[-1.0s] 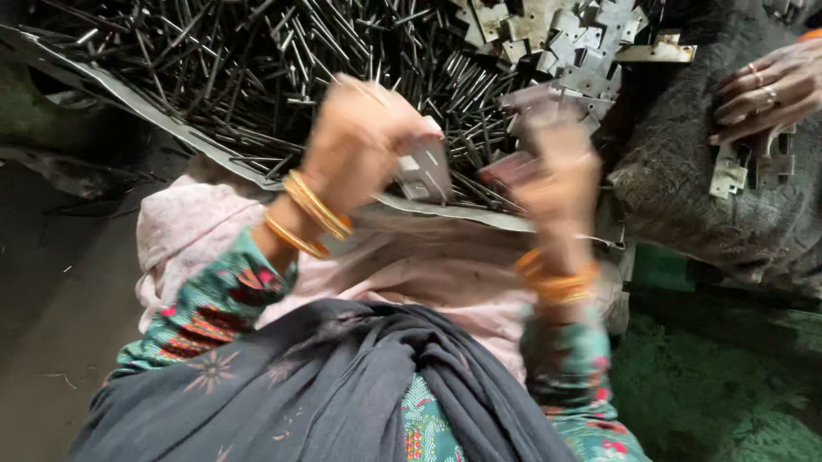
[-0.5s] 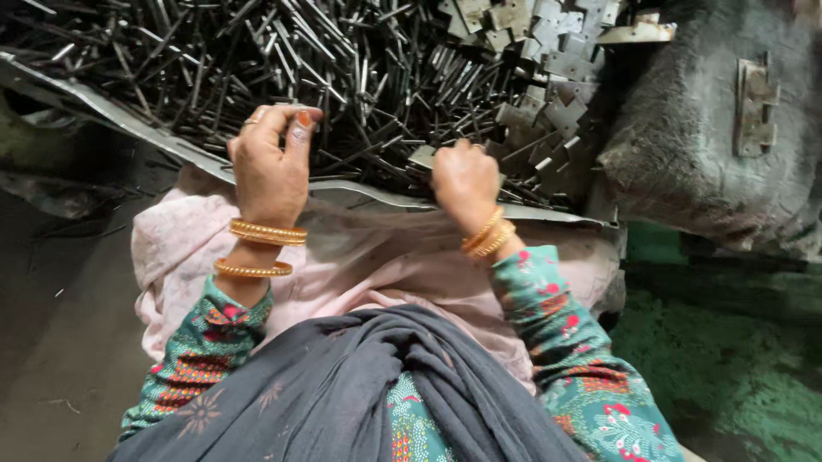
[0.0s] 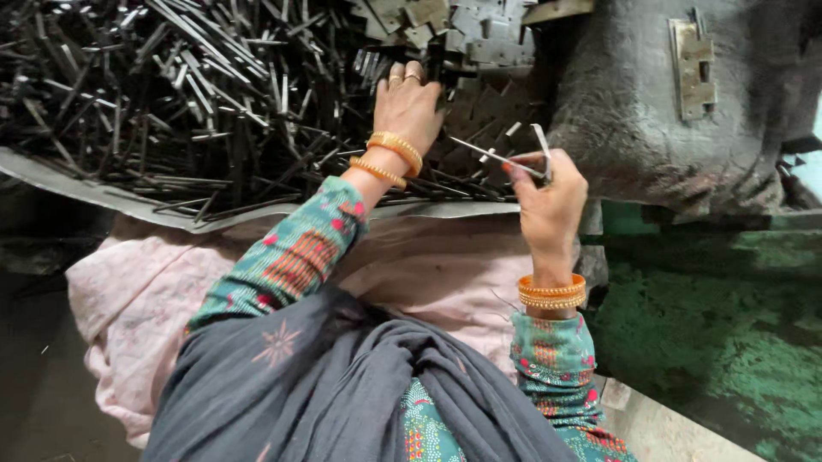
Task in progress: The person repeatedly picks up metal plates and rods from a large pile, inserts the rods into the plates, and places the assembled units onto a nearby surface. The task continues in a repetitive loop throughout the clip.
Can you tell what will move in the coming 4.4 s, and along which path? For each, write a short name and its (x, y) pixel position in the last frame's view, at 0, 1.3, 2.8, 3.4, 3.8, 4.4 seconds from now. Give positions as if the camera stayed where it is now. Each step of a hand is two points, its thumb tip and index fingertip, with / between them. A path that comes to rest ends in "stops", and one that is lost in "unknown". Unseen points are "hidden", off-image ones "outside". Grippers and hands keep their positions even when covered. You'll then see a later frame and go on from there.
left hand: (437, 108)/(430, 96) (305, 243)/(306, 232) outside outside unknown
right hand: (510, 161)/(514, 160) (348, 239)/(332, 214) (287, 269)/(308, 227) (315, 280)/(345, 241) (280, 247)/(310, 211) (358, 168)/(341, 154)

